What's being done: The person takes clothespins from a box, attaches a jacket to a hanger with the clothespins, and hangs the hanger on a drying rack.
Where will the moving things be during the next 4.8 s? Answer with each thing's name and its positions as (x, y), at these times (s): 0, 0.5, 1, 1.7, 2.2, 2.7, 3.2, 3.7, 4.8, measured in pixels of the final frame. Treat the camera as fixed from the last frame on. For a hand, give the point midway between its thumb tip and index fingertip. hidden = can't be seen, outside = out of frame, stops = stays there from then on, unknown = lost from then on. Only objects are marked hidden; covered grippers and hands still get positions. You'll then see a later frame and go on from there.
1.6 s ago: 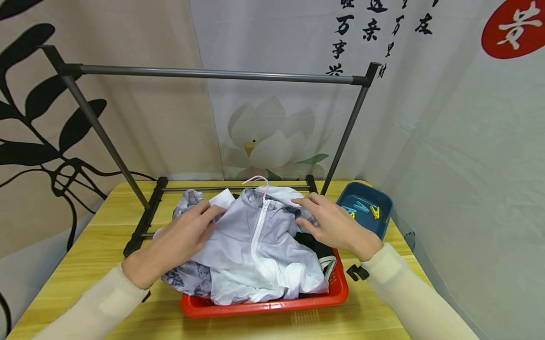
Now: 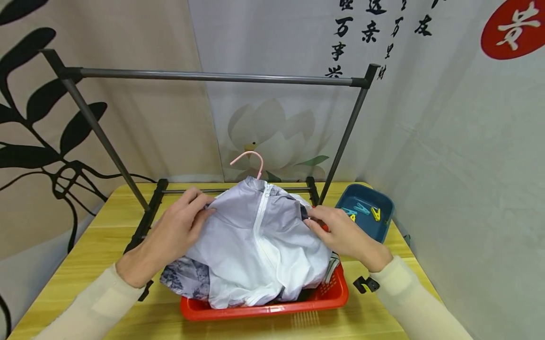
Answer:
lavender and white jacket on a pink hanger: (259, 242) (260, 238) (263, 233) (271, 232) (265, 233) stops
left hand: (210, 210) (208, 205) (203, 201) (198, 204) (183, 199) (175, 196) (191, 199) (194, 202) (194, 212)
right hand: (300, 225) (303, 221) (313, 214) (327, 209) (318, 209) (314, 200) (314, 200) (315, 199) (316, 196)

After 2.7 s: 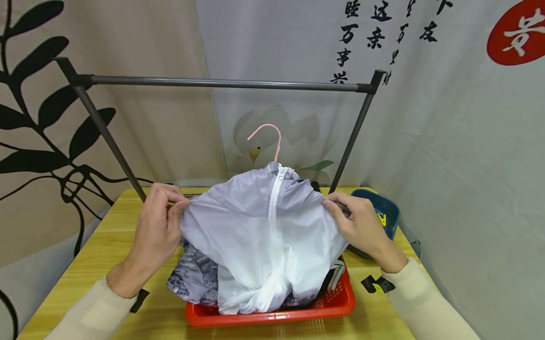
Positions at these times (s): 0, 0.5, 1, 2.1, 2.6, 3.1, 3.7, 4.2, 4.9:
left hand: (181, 201) (197, 204) (201, 207) (200, 217) (193, 217) (191, 218) (191, 218) (191, 218) (195, 215)
right hand: (319, 206) (320, 206) (320, 204) (321, 201) (343, 191) (348, 212) (351, 226) (352, 232) (353, 231)

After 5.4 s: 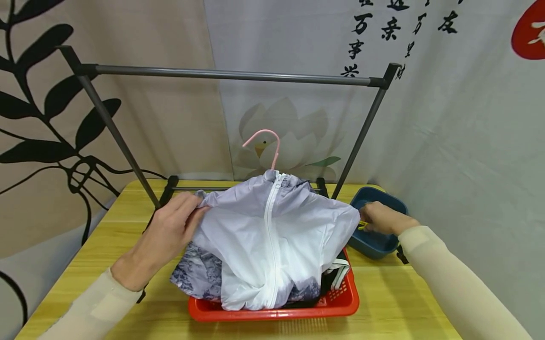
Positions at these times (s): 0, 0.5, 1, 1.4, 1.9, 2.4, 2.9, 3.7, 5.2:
yellow clothespin: (363, 225) (368, 216) (375, 203) (376, 196) (370, 193) (349, 189) (310, 190) (253, 189) (225, 204)
right hand: (356, 227) (361, 215) (367, 204) (366, 194) (360, 191) (340, 185) (301, 189) (242, 192) (209, 196)

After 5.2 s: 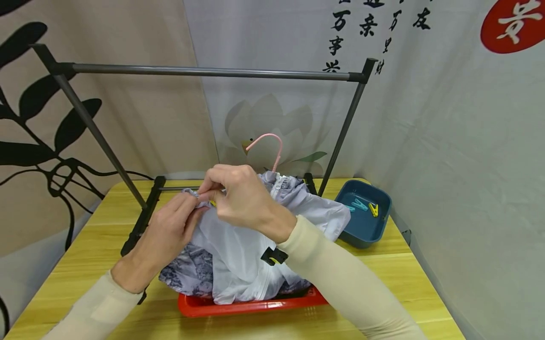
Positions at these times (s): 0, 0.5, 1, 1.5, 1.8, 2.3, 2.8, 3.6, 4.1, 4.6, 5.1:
yellow clothespin: (213, 201) (209, 193) (210, 194) (212, 193) (211, 193) (209, 196) (208, 196) (206, 197) (203, 199) stops
right hand: (197, 194) (197, 195) (196, 193) (197, 192) (198, 193) (213, 199) (236, 200) (288, 187) (320, 178) (340, 177) (352, 191)

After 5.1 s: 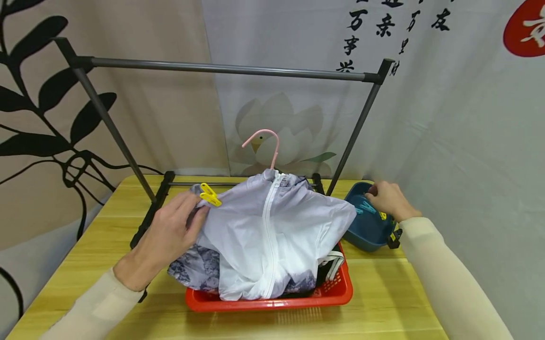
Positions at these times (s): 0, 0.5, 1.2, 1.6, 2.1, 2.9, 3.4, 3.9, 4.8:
light blue clothespin: (359, 211) (359, 211) (357, 212) (357, 213) (361, 206) (364, 197) (367, 190) (363, 185) (360, 186)
right hand: (361, 194) (350, 207) (348, 216) (353, 215) (355, 209) (354, 194) (359, 185) (357, 182) (353, 184)

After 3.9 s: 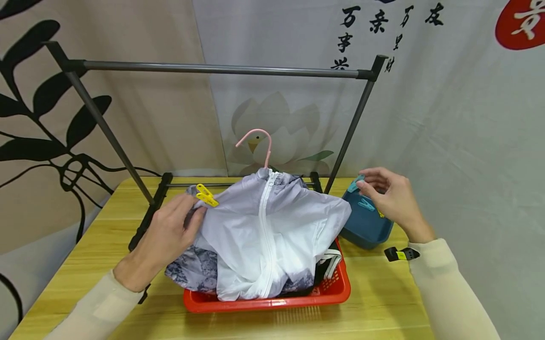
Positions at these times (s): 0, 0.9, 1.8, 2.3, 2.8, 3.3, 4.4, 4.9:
light blue clothespin: (355, 184) (347, 185) (331, 192) stops
right hand: (353, 180) (348, 182) (334, 188) (327, 191) (324, 190) (323, 187) (319, 210) (321, 207)

